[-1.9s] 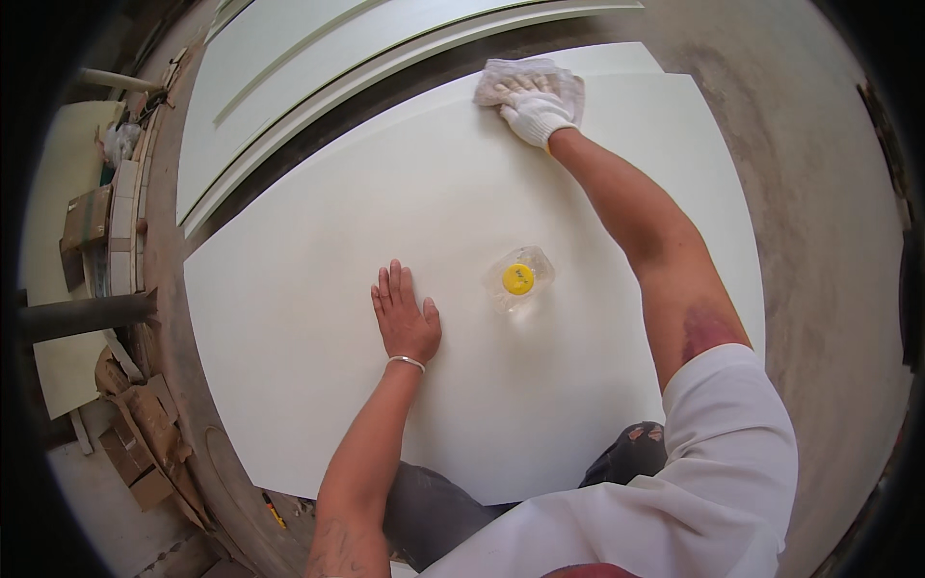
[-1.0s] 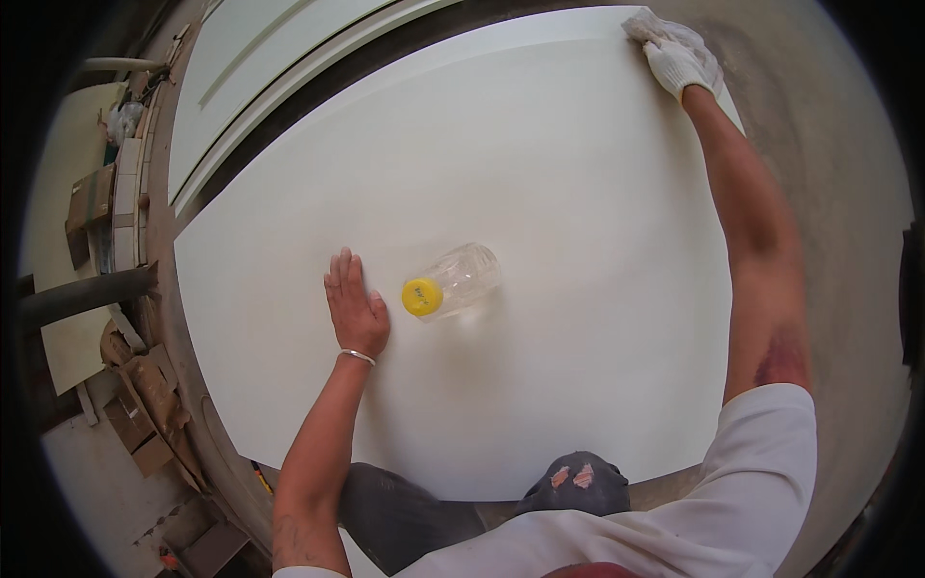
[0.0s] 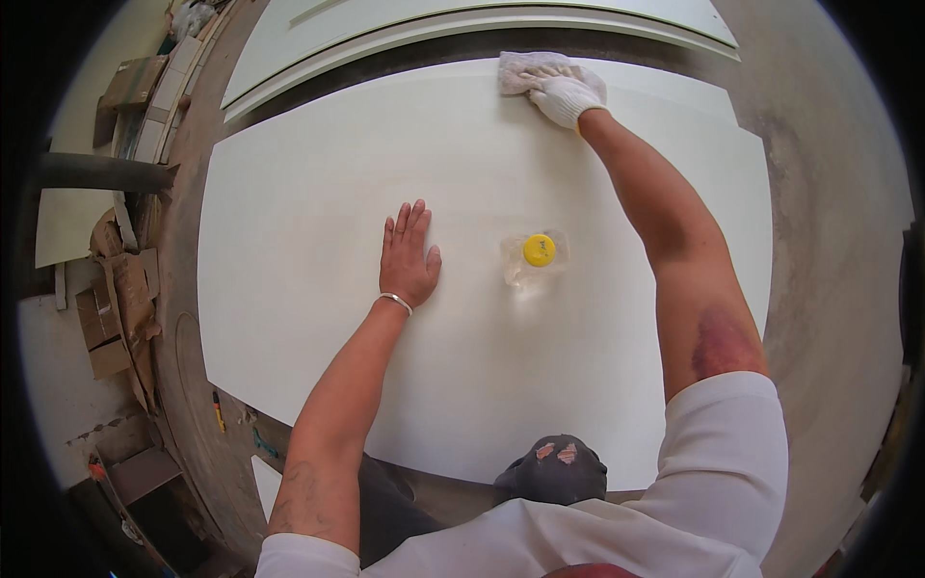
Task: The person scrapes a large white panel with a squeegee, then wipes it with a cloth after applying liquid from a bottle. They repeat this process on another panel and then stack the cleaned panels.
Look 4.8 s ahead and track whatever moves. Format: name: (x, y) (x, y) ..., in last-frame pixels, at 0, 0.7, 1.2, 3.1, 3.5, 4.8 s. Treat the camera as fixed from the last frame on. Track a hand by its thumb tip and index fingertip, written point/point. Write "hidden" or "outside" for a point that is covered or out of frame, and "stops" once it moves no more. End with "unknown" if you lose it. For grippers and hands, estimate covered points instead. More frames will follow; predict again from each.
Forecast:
greyish-white cloth: (546, 77) (623, 98) (638, 103) (303, 103) (577, 63) (336, 127)
clear plastic bottle with yellow cap: (533, 260) (533, 260) (416, 233) (275, 246) stops
left hand: (433, 248)/(428, 211) (531, 284)/(508, 210) (463, 239)/(441, 210) (282, 283)/(263, 253) (282, 284)/(265, 255) (305, 274)/(273, 236)
right hand: (534, 92)/(522, 76) (615, 124)/(605, 99) (626, 118)/(619, 94) (300, 129)/(296, 121) (547, 68)/(544, 48) (342, 155)/(331, 142)

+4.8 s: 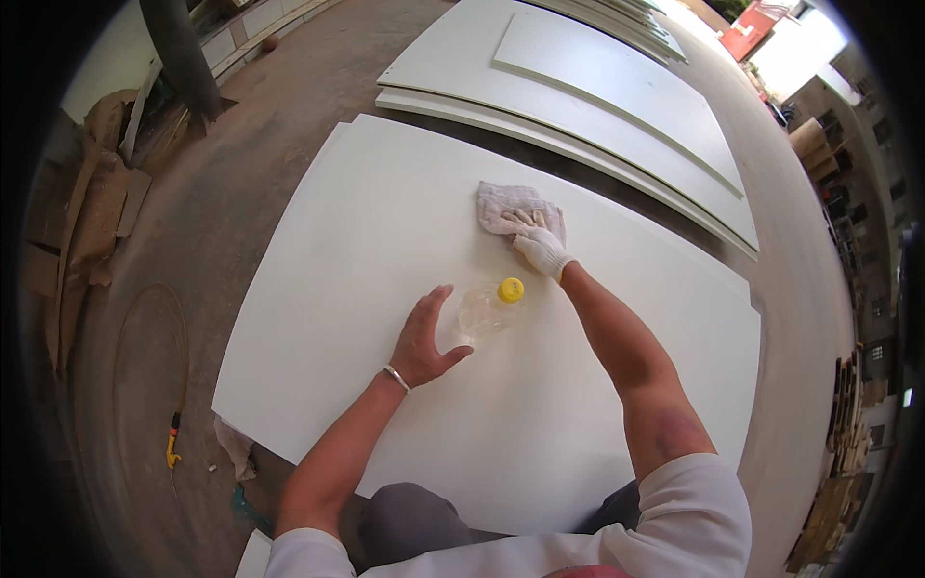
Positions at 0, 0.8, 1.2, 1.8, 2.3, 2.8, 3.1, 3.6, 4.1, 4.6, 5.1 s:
greyish-white cloth: (519, 212) (533, 216) (532, 216) (531, 211) (422, 153) (371, 155) (452, 163) (525, 209) (408, 145) (472, 197) (308, 400)
clear plastic bottle with yellow cap: (488, 308) (219, 307) (200, 328) (198, 345) stops
left hand: (460, 344)/(441, 287) (236, 321)/(211, 313) (207, 332)/(188, 331) (274, 397)/(249, 372) (283, 409)/(258, 380) (279, 409)/(257, 381) unknown
right hand: (514, 242)/(499, 220) (529, 244)/(520, 216) (520, 241)/(515, 210) (507, 225)/(512, 198) (383, 164)/(379, 150) (360, 168)/(354, 161) (439, 177)/(438, 157) (509, 214)/(511, 190) (384, 157)/(385, 138) (439, 225)/(443, 201) (320, 413)/(313, 402)

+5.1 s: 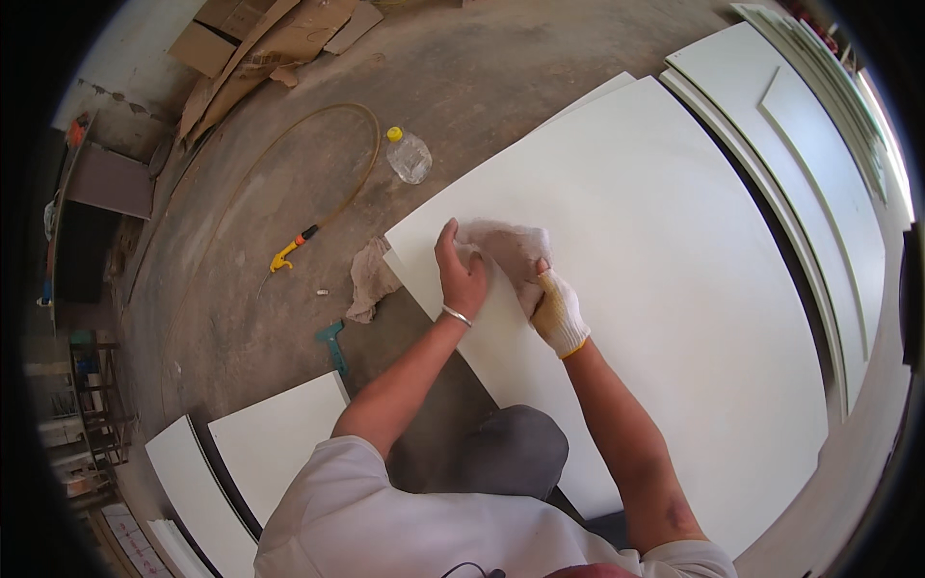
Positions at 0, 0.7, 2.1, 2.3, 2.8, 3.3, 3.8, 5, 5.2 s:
greyish-white cloth: (509, 254) (452, 204) (402, 126) stops
large white panel: (636, 282) (636, 282) (666, 395) (658, 396) (686, 427) (667, 407) (665, 413) (788, 442) (799, 433)
left hand: (478, 256)/(453, 223) (428, 191)/(429, 183) (504, 338)/(493, 338) (511, 330)/(500, 331) (491, 331)/(485, 332) (465, 339)/(467, 341) (449, 372)/(449, 374) unknown
right hand: (538, 261)/(523, 253) (561, 328)/(535, 296) outside outside (665, 577)/outside outside outside unknown

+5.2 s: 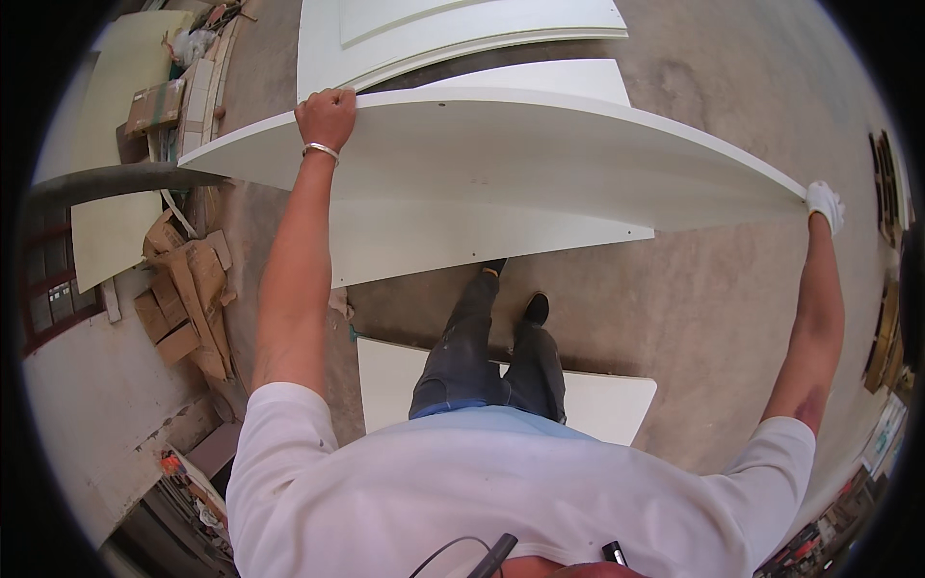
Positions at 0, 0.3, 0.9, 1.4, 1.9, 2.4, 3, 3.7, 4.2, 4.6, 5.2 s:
large white panel: (499, 159) (494, 162) (499, 166) (468, 178) (455, 176) (487, 177) (548, 180) (587, 328) (538, 456) (475, 490) (491, 474)
left hand: (349, 90)/(346, 105) (374, 114)/(349, 96) (459, 98)/(426, 83) (491, 104)/(466, 90) (278, 133)/(253, 151) (256, 181)/(262, 189) (246, 198)/(249, 204) (260, 171)/(261, 171) (391, 96)/(392, 89) (675, 206)/(671, 189) (710, 431)/(715, 422)
right hand: (819, 182)/(827, 187) (796, 167)/(803, 164) (768, 150)/(772, 159) (770, 162)/(775, 169) (773, 181)/(779, 176) (827, 276)/(816, 255) (823, 278)/(810, 265) (746, 481)/(738, 473) outside (350, 558)/(352, 552) (224, 422)/(234, 426)

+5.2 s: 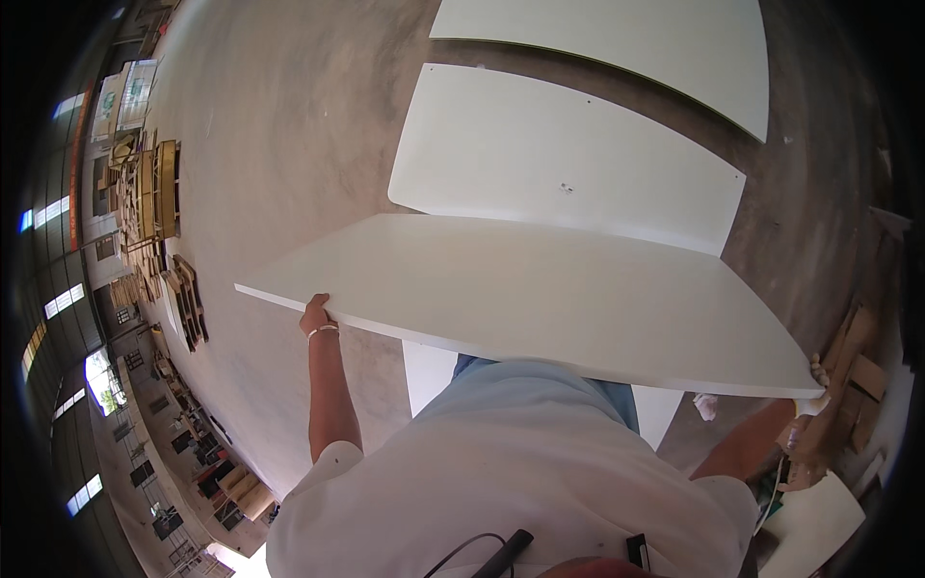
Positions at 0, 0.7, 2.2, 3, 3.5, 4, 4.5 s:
large white panel: (535, 289) (562, 289) (685, 280) (710, 185) (665, 168) (648, 171) (613, 208)
left hand: (324, 293)/(323, 297) (312, 245)/(309, 248) (742, 360)/(752, 342) (782, 193)/(764, 181) (751, 187)/(735, 177) (728, 183)/(720, 183) (628, 328)/(610, 354)
right hand: (827, 388)/(821, 380) (790, 422)/(781, 414) (775, 368)/(768, 343) (782, 214)/(777, 203) (753, 201)/(749, 195) (737, 201)/(739, 202) (746, 183)/(745, 182)

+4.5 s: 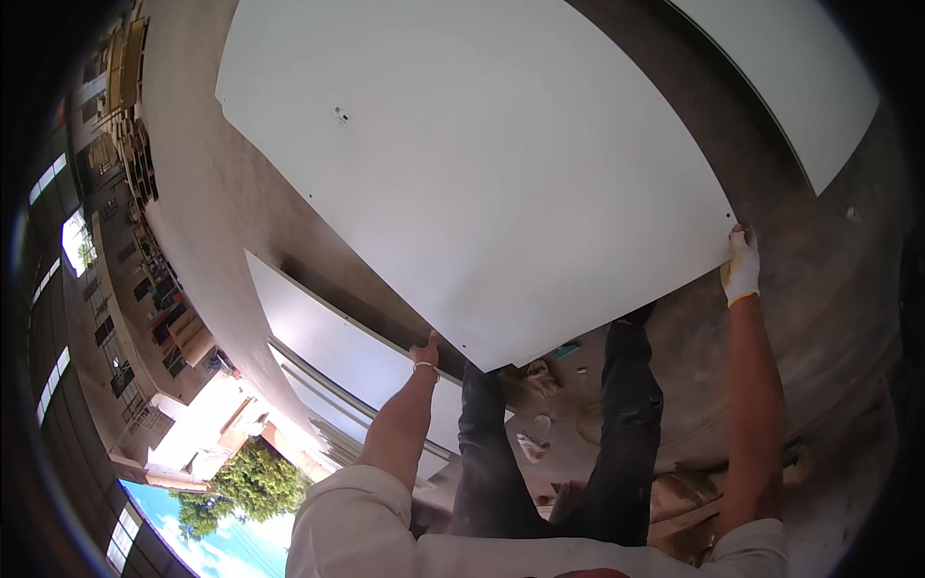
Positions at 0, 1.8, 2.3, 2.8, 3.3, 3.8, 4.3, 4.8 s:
large white panel: (462, 159) (463, 128) (456, 109) (442, 92) (444, 76) (461, 84) (460, 105) (409, 146)
left hand: (438, 327)/(414, 344) (487, 325)/(484, 339) (505, 334)/(500, 332) (522, 337)/(526, 334) (546, 336)/(538, 336) (556, 342)/(546, 342) (522, 333)/(522, 331) (461, 337)/(466, 321)
right hand: (738, 224)/(739, 218) (760, 194)/(759, 193) (680, 266)/(714, 245) (566, 395)/(574, 378) (596, 455)/(605, 439) (591, 456)/(599, 441) (551, 292)/(553, 285) (361, 126)/(354, 134)

